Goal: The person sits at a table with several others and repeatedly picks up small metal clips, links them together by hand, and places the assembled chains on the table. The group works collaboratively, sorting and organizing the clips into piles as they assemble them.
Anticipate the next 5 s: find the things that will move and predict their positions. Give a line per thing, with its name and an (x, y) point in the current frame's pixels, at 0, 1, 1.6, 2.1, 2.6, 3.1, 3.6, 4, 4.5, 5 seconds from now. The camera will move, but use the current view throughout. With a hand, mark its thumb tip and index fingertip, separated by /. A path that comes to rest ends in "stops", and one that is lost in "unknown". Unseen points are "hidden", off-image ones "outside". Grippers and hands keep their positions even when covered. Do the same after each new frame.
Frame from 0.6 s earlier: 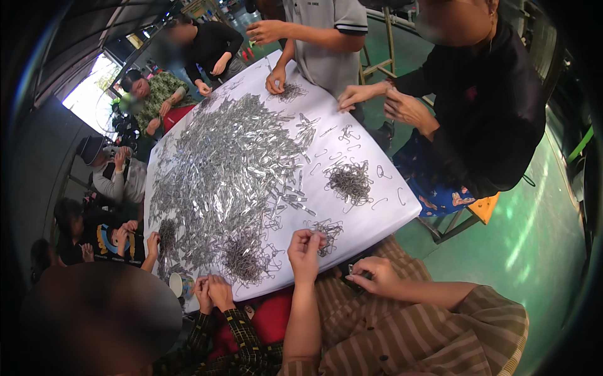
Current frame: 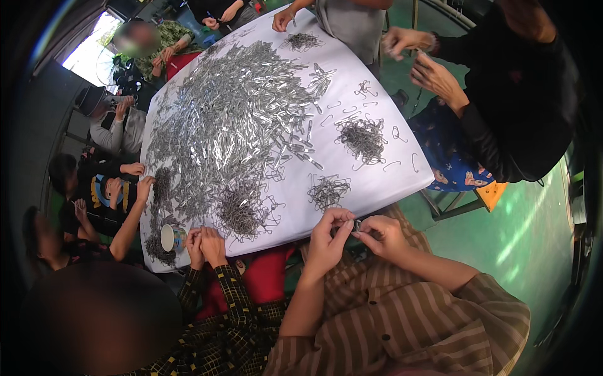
chain of linked metal clips: (356, 228) (345, 233) (361, 224) (368, 223) (370, 224) (368, 224) (352, 222) (340, 242) (335, 230) (347, 223)
flat silver metal clip: hidden (313, 161) (358, 191) (368, 204) (371, 207) (369, 202) (350, 214) hidden hidden hidden
flat silver metal clip: hidden hidden hidden hidden hidden hidden hidden (305, 149) (313, 169) (341, 175)
left hand: (348, 221)/(348, 217) (337, 225)/(337, 224) (357, 217)/(355, 216) (352, 199)/(352, 195) (355, 171)/(355, 171) (355, 201)/(355, 199) (343, 217)/(344, 211) (331, 238)/(332, 233) (330, 221)/(331, 217) (337, 214)/(338, 209)
right hand: (355, 235)/(362, 231) (321, 162)/(323, 157) (358, 201)/(361, 198) (370, 212)/(371, 207) (373, 214)/(374, 209) (370, 210)/(372, 207) (356, 187)/(353, 186) (307, 155)/(307, 149) (317, 186)/(320, 180) (345, 195)/(348, 189)

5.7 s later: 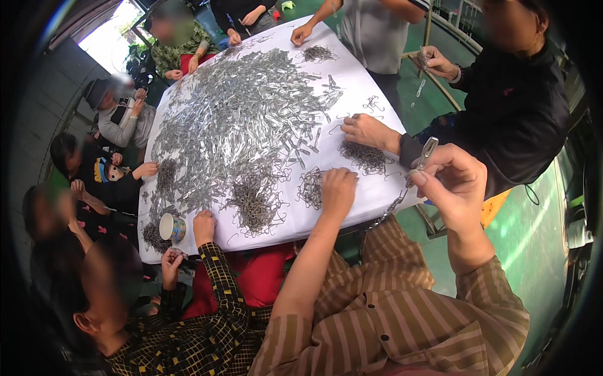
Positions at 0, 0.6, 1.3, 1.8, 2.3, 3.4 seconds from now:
chain of linked metal clips: (394, 207) (399, 202) (393, 201) (399, 195) (406, 192) (388, 200)
flat silver metal clip: (427, 153) (434, 150) (423, 152) (427, 149) (435, 149) (400, 147)
left hand: (353, 179)/(351, 174) (347, 174)/(346, 172) (335, 154)/(338, 152) (331, 146)/(333, 140) (329, 144)/(329, 144) (351, 149)/(349, 147)
right hand: (411, 176)/(421, 171) (419, 171)/(428, 168) (411, 172)/(421, 168) (416, 171)/(426, 167) (422, 170)/(431, 169) (394, 170)/(404, 168)

